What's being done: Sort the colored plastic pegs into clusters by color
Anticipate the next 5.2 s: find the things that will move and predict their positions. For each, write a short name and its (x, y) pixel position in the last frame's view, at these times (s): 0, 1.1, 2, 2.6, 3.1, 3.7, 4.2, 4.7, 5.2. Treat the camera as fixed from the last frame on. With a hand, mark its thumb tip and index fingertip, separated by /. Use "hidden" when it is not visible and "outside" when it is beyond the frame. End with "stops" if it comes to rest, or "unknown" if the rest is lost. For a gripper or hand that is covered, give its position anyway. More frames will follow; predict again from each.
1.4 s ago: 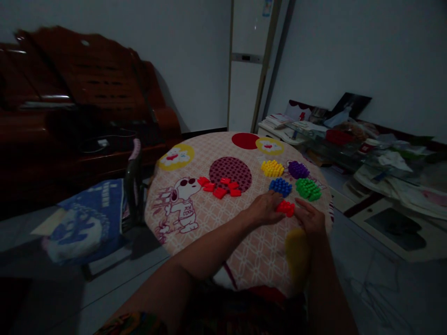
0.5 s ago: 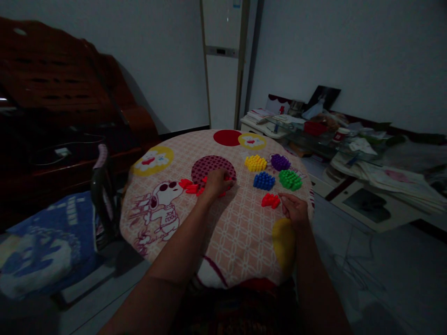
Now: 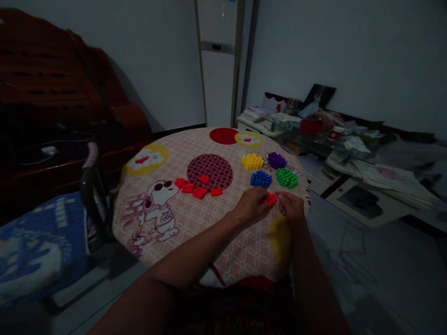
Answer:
red plastic peg: (181, 182) (178, 181) (255, 197) (258, 199) hidden hidden hidden hidden hidden
red plastic peg: (204, 180) (204, 180) (204, 180) (204, 180) (203, 181) (260, 198) hidden hidden hidden
red plastic peg: (217, 192) (217, 192) (217, 192) (217, 192) (217, 192) (217, 192) (217, 192) (231, 191) (247, 190)
left hand: (269, 203)/(267, 203) (183, 173)/(177, 175) (249, 197)/(256, 194) (255, 208)/(261, 195) (205, 176)/(201, 175) (260, 199)/(262, 195) (270, 209)/(271, 210) (227, 193)/(228, 189) (246, 190)/(249, 186)

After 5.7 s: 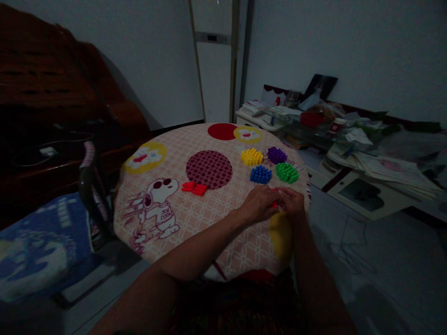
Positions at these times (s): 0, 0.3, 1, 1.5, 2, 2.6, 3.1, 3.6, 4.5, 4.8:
red plastic peg: (200, 190) (200, 190) (202, 190) (205, 191) (240, 188) hidden hidden hidden hidden hidden
red plastic peg: (188, 187) (188, 187) (188, 187) (188, 187) (188, 187) (188, 187) (188, 187) (204, 188) (237, 191) (269, 209)
left hand: (280, 210)/(279, 205) (275, 208)/(276, 205) (201, 194)/(206, 184) (202, 195)/(206, 188) (245, 186)/(245, 187) (281, 204)/(285, 199) (283, 203)/(283, 202) (216, 175)/(218, 170) (236, 191)/(241, 185) (265, 212)/(271, 210)
right hand: (278, 191)/(274, 191) (277, 191)/(274, 191) (277, 191)/(274, 191) (279, 190)/(274, 191) (279, 190)/(274, 191) (287, 187)/(286, 200) (285, 187)/(284, 198) (285, 187)/(277, 188) stops

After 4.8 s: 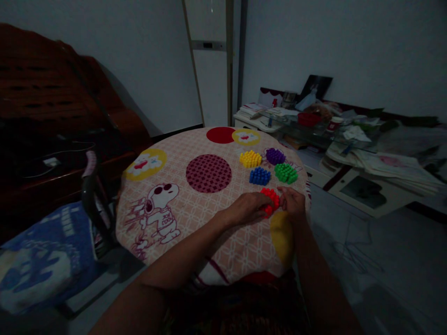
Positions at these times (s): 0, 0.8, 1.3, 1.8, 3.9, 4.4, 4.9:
bunch of red pegs: (270, 199) (270, 202) (267, 199) (267, 200) (204, 189) (195, 191) (204, 199)
bunch of blue pegs: (260, 176) (260, 176) (260, 176) (250, 177) (225, 189) (215, 181) (215, 171)
bunch of green pegs: (286, 173) (286, 173) (286, 173) (264, 168) (243, 176) stops
bunch of purple pegs: (275, 155) (275, 155) (275, 155) (275, 155) (275, 155) (275, 155) (265, 157)
left hand: (265, 213)/(271, 211) (271, 223)/(272, 187) (267, 210)/(264, 183) (236, 174)/(232, 166) (232, 185)/(230, 177) (224, 185)/(224, 174) (208, 178)/(212, 169)
right hand: (283, 188)/(277, 190) (279, 190)/(274, 194) (288, 187)/(285, 187) (255, 172)/(258, 164) (273, 194)/(270, 188) (281, 163)/(288, 159) (261, 148)/(263, 148)

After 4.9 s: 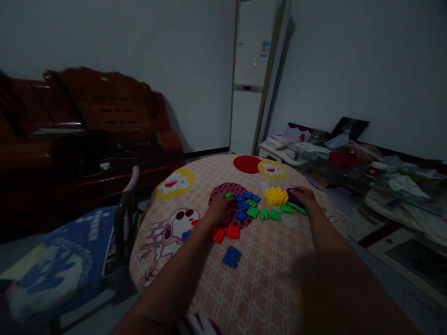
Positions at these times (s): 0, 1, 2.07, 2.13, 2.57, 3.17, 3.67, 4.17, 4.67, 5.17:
bunch of red pegs: (222, 232) (214, 228) (203, 212) (204, 211) (207, 205) stops
bunch of blue pegs: (242, 207) hidden hidden hidden (210, 205) stops
bunch of yellow pegs: (276, 196) (246, 202) (230, 194) (230, 194) (223, 192) (225, 192) (225, 188) stops
bunch of purple pegs: (295, 196) (243, 197) (234, 195) (234, 195) (214, 195) (212, 195) (235, 195) (233, 194) stops
left hand: (231, 209)/(236, 199) (236, 211)/(238, 200) (230, 230)/(230, 209) (229, 225)/(229, 206) (249, 190)/(249, 176) (253, 200)/(253, 199) (248, 220)/(252, 212) (242, 193)/(244, 194) (240, 199)/(245, 197) (234, 214)/(239, 209)
right hand: (290, 185)/(292, 185) (294, 208)/(295, 203) (266, 190)/(264, 189) (267, 190)/(264, 189) (268, 189)/(264, 190) (269, 189)/(264, 190) (272, 188)/(268, 189) (258, 197)/(253, 195) (257, 207)/(254, 204) (256, 209)/(253, 205)

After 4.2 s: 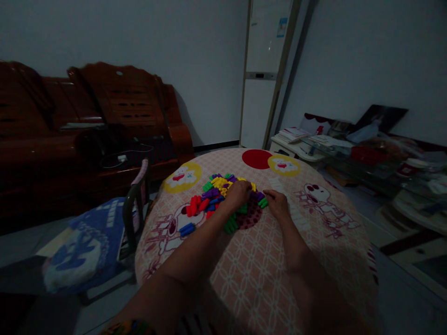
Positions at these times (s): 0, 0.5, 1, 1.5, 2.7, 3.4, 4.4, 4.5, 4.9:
green plastic peg: (263, 203) (263, 204) (264, 202) (285, 192) (290, 190) (293, 195) stops
green plastic peg: hidden hidden (244, 210) (272, 198) (277, 196) (280, 196) (288, 198) (286, 197) (290, 194)
left hand: (249, 191)/(252, 191) (247, 196)/(253, 195) (240, 212)/(246, 207) (270, 207)/(272, 197) (277, 201)/(278, 191) (280, 203)/(283, 189) (287, 203)/(283, 199) (286, 202)/(283, 197) (289, 200)/(290, 193)
right hand: (267, 196)/(262, 192) (265, 206)/(262, 202) (264, 208)/(261, 203) (285, 194)/(285, 195) (290, 195)/(289, 189) (297, 197)/(295, 192) (296, 195)/(292, 194) stops

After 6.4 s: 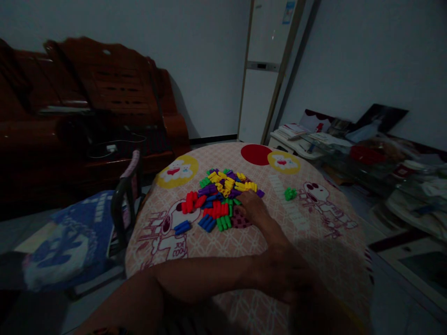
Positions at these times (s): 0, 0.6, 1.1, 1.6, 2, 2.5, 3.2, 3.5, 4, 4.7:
green plastic peg: (237, 201) (248, 206) (304, 199) (301, 208) (301, 210) (298, 193) stops
green plastic peg: hidden (230, 203) (230, 203) (230, 203) (230, 203) (230, 203) (241, 203) (246, 202) (254, 202) (300, 202)
right hand: (238, 206)/(235, 202) (248, 209)/(242, 205) (307, 196)/(307, 196) (304, 203)/(302, 205) (298, 207)/(300, 208) (299, 190)/(296, 189) (307, 186)/(302, 188) (306, 186)/(301, 187) (261, 192)/(263, 197) (302, 200)/(301, 201)

